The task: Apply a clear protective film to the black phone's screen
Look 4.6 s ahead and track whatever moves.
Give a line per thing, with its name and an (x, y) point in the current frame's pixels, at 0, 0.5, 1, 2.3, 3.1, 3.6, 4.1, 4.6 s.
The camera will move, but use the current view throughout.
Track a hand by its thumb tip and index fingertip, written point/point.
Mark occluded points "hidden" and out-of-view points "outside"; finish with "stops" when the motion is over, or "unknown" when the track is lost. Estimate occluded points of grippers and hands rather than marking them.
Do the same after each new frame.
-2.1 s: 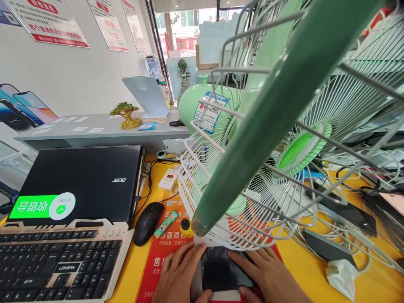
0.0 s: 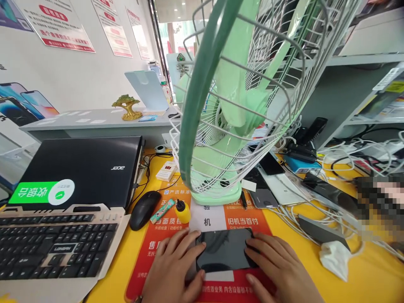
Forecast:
dark gray scraper card: (322, 232) (322, 232) (312, 229) (223, 245) (206, 248) (201, 253) (210, 251) (254, 250)
left hand: (193, 268)/(205, 246) (196, 267)/(206, 248) (195, 266)/(206, 246) (193, 266)/(203, 237) (188, 265)/(199, 233) stops
right hand: (247, 271)/(241, 249) (348, 270)/(342, 248) (309, 233)/(308, 224) (229, 237)/(225, 225) (214, 239)/(209, 226) (213, 250)/(205, 233) (221, 245)/(216, 232) (257, 233)/(255, 227)

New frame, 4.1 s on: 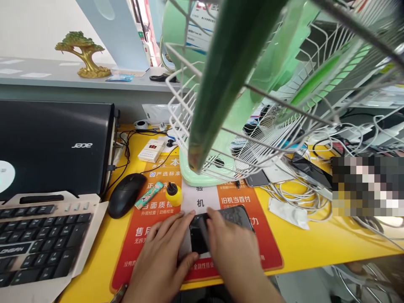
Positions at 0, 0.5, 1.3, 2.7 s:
dark gray scraper card: (204, 231) (246, 225) (223, 234) (200, 235)
right hand: (216, 224)/(210, 213) (250, 210)/(247, 205) (232, 222)/(225, 212) (212, 233)/(202, 217)

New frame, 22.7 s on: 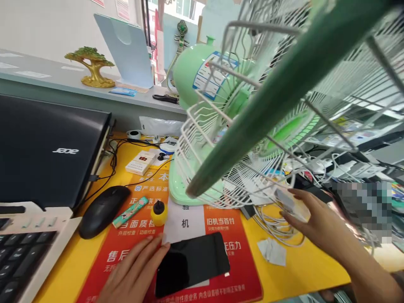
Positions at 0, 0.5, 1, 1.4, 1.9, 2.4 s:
crumpled white wipe: (272, 251) (272, 251) (223, 250) (228, 249) (194, 245) (178, 245)
right hand: (282, 213)/(286, 194) (293, 238)/(292, 235) (232, 258)/(226, 258) (233, 258)/(226, 262) (195, 251)/(190, 260) (189, 252)/(184, 259)

